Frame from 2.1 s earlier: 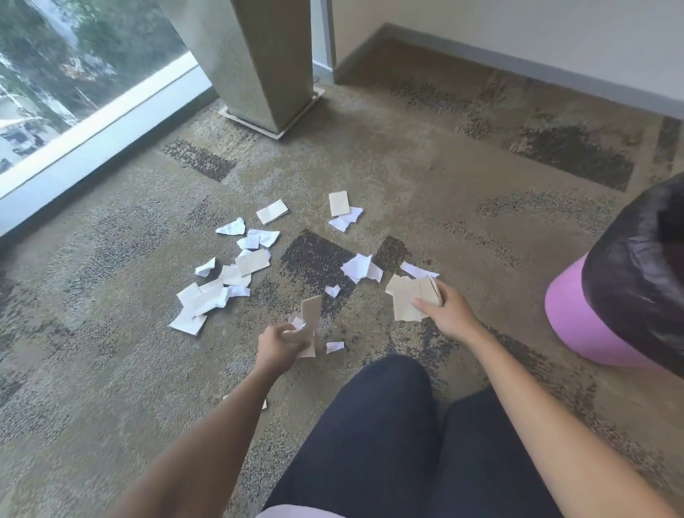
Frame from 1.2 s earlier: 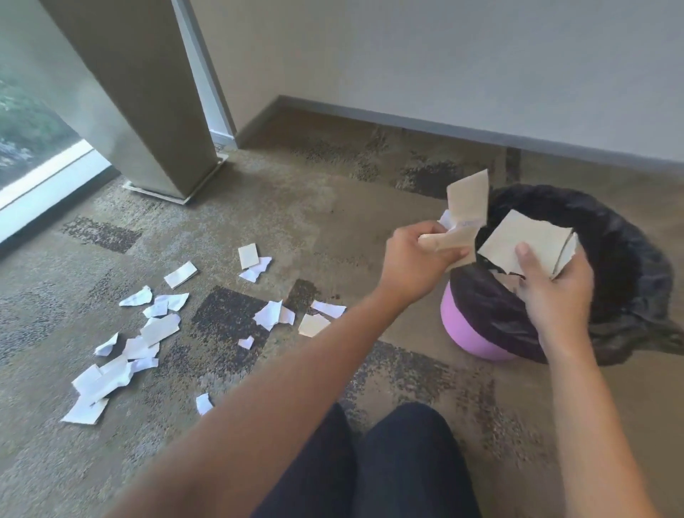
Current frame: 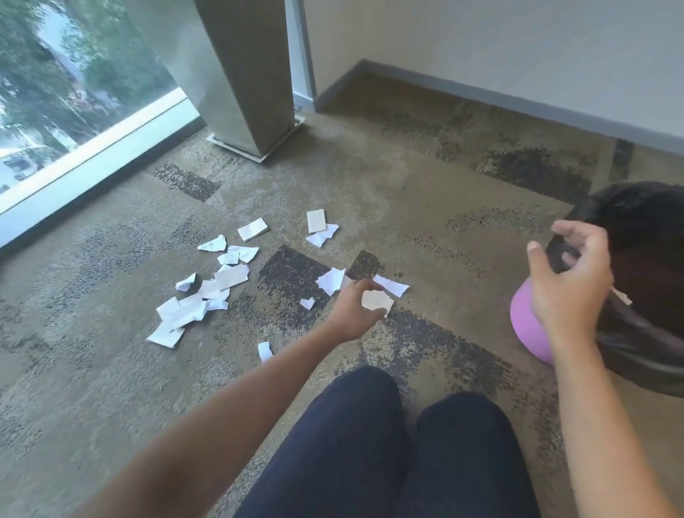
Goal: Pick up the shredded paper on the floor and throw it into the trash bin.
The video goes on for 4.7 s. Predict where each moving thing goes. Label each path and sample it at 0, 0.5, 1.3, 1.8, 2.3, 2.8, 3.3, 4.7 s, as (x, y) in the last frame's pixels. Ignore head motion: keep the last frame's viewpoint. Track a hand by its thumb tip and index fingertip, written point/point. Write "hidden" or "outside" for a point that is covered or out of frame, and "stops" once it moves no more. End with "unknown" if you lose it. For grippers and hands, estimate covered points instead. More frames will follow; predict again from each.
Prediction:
bunch of white paper scraps: (208, 420) (208, 420) (214, 432) (222, 418) (214, 419) (218, 431) (222, 384) (314, 302)
bunch of beige cards and white scraps: hidden hidden (179, 391) (179, 391) (179, 391) (189, 407) (194, 338) (350, 292)
left hand: (376, 313)/(372, 293) (235, 405)/(225, 377) (222, 436)/(194, 395) (223, 425)/(239, 385) (224, 433)/(224, 401) (222, 435)/(221, 423) (235, 387)/(215, 394) (326, 296)/(328, 289)
right hand: (524, 244)/(544, 230) (314, 329)/(312, 314) (299, 366)/(300, 359) (266, 368)/(263, 364) (269, 357)/(263, 364) (263, 423)/(238, 403) (256, 365)/(260, 358) (361, 319)/(365, 308)

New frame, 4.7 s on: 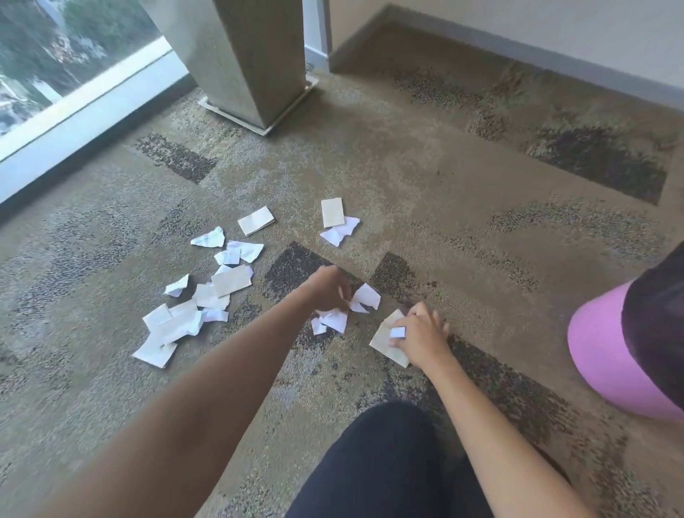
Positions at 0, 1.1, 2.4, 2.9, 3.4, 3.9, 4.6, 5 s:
bunch of white paper scraps: (331, 318) (325, 376) (387, 293) hidden hidden hidden hidden hidden
bunch of beige cards and white scraps: (392, 337) (363, 319) outside outside hidden hidden hidden hidden
bunch of beige and white paper scraps: (232, 277) (232, 277) (232, 277) (232, 277) (232, 277) (232, 277) (229, 271) (218, 280)
left hand: (346, 311)/(347, 301) (316, 370)/(326, 360) (392, 303)/(381, 294) unknown
right hand: (388, 339)/(392, 324) (372, 318)/(362, 279) (616, 292)/(620, 281) outside outside (387, 256)/(392, 245) (199, 295)/(222, 243) (174, 331)/(195, 272)

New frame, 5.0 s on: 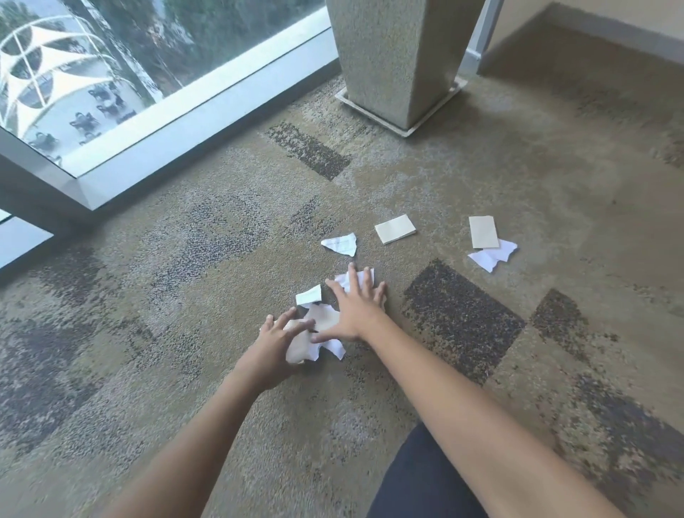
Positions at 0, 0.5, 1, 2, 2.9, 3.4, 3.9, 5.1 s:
pile of cream paper scraps: (302, 340) (305, 337) (273, 324) (324, 317) (328, 312) (416, 308) outside hidden
bunch of beige and white paper scraps: (354, 288) (339, 321) (326, 326) (475, 245) (491, 271) outside outside hidden
left hand: (306, 360)/(312, 321) (299, 350)/(300, 321) (273, 330)/(286, 314) (306, 311)/(318, 300) (328, 309)/(325, 319) (428, 315)/(419, 319) outside outside
right hand: (312, 337)/(330, 276) (308, 356)/(309, 315) (349, 315)/(336, 316) (489, 252)/(482, 247) (498, 277)/(497, 277) outside outside outside

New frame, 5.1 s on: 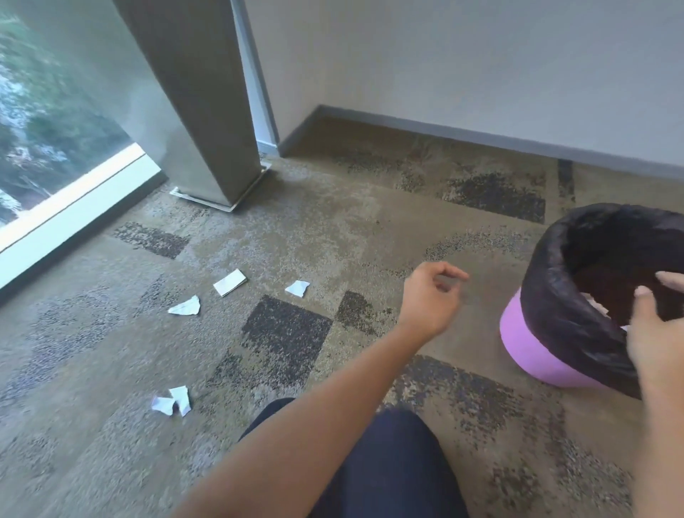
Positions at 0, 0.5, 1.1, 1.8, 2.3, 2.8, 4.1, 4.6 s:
pair of small white paper scraps: (172, 403) (172, 403) (175, 388) hidden hidden hidden hidden hidden
triangular white paper scrap: (186, 307) (186, 307) (186, 307) (186, 307) (189, 306) (186, 304) (393, 254) (599, 230)
rectangular cream paper piece: (229, 282) (229, 282) (229, 282) (229, 282) (229, 282) (228, 286) (420, 270) (680, 256)
small white paper scrap: (297, 288) (297, 288) (297, 288) (292, 291) (231, 282) (232, 294) (425, 272) (679, 262)
left hand: (443, 288)/(455, 285) (197, 389)/(176, 374) (177, 406)/(185, 409) (177, 343)/(183, 346) (198, 302)/(183, 298) (195, 301)/(182, 296) (395, 258)/(393, 263) (623, 231)/(600, 252)
right hand: (658, 295)/(674, 286) (442, 275)/(449, 262) (295, 330)/(291, 323) (299, 292)/(295, 281) (226, 287)/(232, 288) (235, 295)/(235, 292) (418, 272)/(424, 276) (680, 264)/outside

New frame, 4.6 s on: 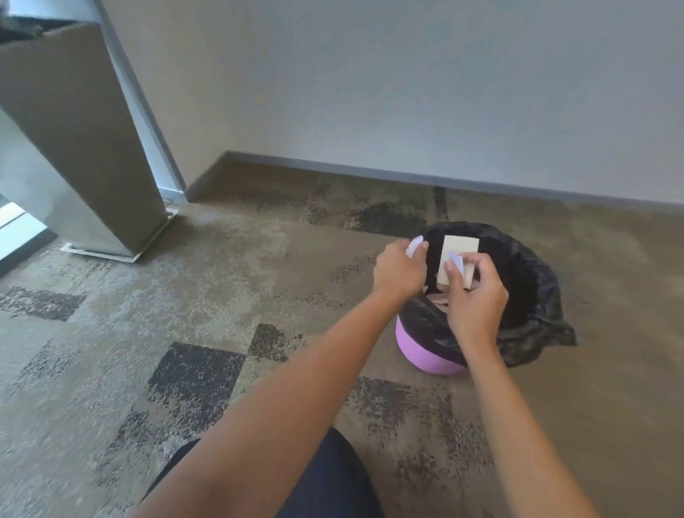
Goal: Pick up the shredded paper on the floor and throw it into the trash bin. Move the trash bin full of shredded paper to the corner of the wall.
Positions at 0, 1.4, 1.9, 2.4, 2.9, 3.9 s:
pink trash bin with black liner: (479, 299) (479, 299) (479, 299) (479, 299) (479, 299) (463, 304)
left hand: (425, 245)/(420, 261) (433, 289)/(439, 257) (425, 345)/(429, 302) (413, 265)/(420, 225) (441, 305)/(440, 274) (414, 285)/(407, 282)
right hand: (458, 264)/(461, 264) (533, 340)/(526, 317) (581, 395)/(566, 369) (662, 387)/(649, 360) (583, 355)/(583, 340) (547, 312)/(564, 317)

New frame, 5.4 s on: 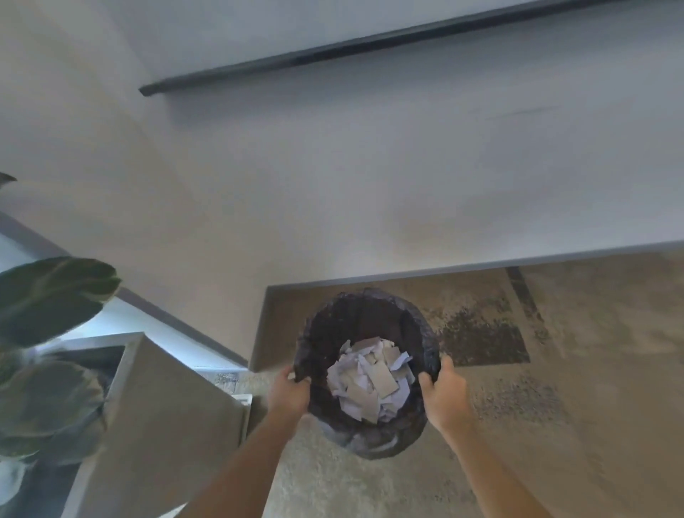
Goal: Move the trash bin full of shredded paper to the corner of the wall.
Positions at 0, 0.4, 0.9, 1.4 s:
pink trash bin with black liner: (368, 372) (308, 317) (279, 307) (278, 309)
left hand: (307, 378)/(304, 372) (266, 337)/(260, 325) (241, 332)/(234, 319) (245, 334)/(235, 318)
right hand: (422, 369)/(431, 367) (347, 310)/(354, 309) (313, 304)/(321, 301) (303, 307)/(321, 304)

